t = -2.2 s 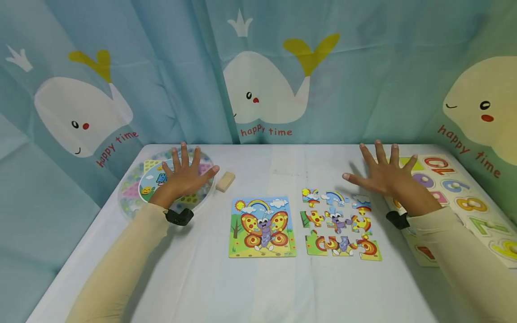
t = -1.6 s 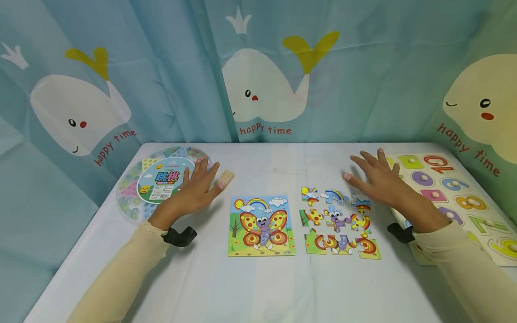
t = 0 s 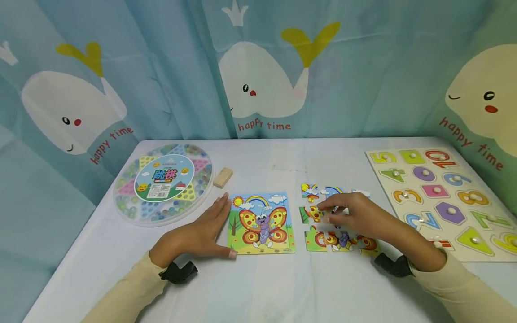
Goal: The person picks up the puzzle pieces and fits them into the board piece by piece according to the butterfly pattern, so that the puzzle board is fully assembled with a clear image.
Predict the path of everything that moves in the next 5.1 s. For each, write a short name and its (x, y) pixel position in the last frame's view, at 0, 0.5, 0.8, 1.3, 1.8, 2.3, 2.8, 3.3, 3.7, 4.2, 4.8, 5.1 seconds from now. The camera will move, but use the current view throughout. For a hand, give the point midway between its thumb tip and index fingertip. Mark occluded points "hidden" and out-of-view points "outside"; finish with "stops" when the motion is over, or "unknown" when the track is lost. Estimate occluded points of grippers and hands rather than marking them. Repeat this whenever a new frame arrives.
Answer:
jigsaw corner piece with grass and wing: (317, 240) (317, 240) (317, 240) (314, 240) (315, 240) (315, 241) (316, 244) (314, 244) (304, 241) (287, 235) (272, 237) (260, 239)
right hand: (331, 216) (325, 230) (323, 233) (321, 234) (323, 237) (324, 231) (323, 232) (324, 235) (314, 231) (297, 226) (278, 227) (269, 229)

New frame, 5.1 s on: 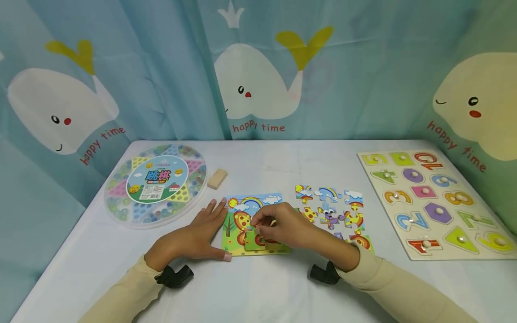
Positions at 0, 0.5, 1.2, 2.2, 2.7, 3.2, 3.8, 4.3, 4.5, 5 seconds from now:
jigsaw corner piece with grass and wing: (255, 240) (241, 237) (238, 236) (236, 239) stops
right hand: (265, 229) (251, 226) (245, 225) (245, 230) (245, 233) (246, 232) (245, 233) (243, 234) (242, 235) (241, 239)

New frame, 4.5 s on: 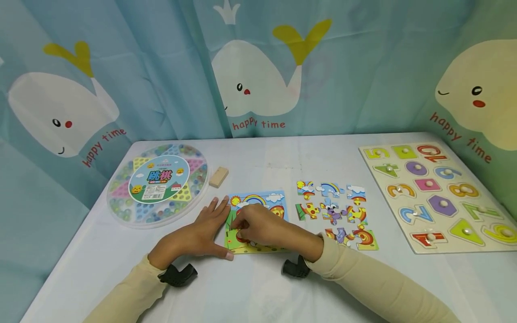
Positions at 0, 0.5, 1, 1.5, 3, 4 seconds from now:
right hand: (244, 233) (244, 237) (249, 235) (247, 234) (281, 218) (319, 219)

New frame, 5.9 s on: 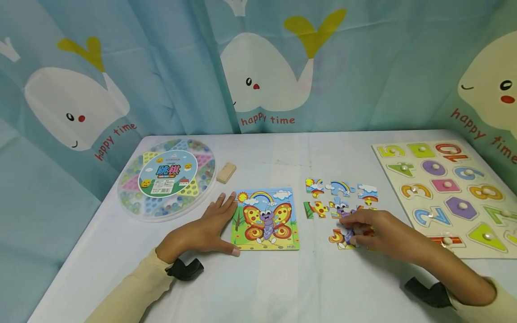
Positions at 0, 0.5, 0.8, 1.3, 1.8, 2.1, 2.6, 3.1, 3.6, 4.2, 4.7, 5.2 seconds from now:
jigsaw piece with purple butterfly body: (344, 238) (343, 239) (344, 238) (345, 241) (342, 241) (337, 235) (321, 228) (305, 230) (287, 225) (270, 230) (264, 233) (263, 235)
right hand: (355, 233) (354, 236) (355, 235) (355, 237) (352, 236) (347, 232) (332, 225) (316, 225) (300, 222) (280, 224) (273, 229) (272, 231)

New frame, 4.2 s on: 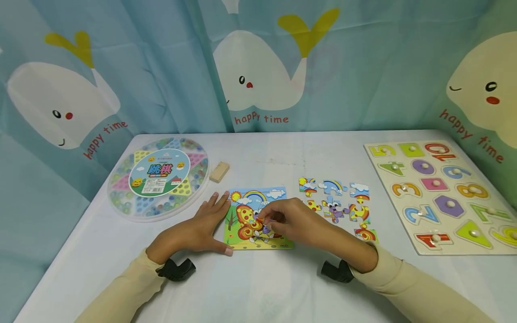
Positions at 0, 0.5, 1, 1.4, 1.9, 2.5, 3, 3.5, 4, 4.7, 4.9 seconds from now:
right hand: (273, 223) (267, 229) (265, 230) (266, 230) (264, 232) (264, 233) (264, 232) (263, 231) (267, 227) (285, 223) (292, 225)

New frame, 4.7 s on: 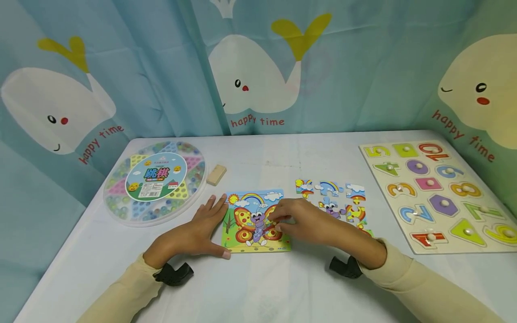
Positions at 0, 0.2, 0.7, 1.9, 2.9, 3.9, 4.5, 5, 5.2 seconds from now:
jigsaw corner piece with red wing: (368, 233) (368, 233) (368, 233) (368, 233) (368, 233) (360, 240) stops
right hand: (283, 225) (289, 226) (306, 225) (345, 218) (374, 225) (371, 235) (369, 237) (369, 233) (369, 231)

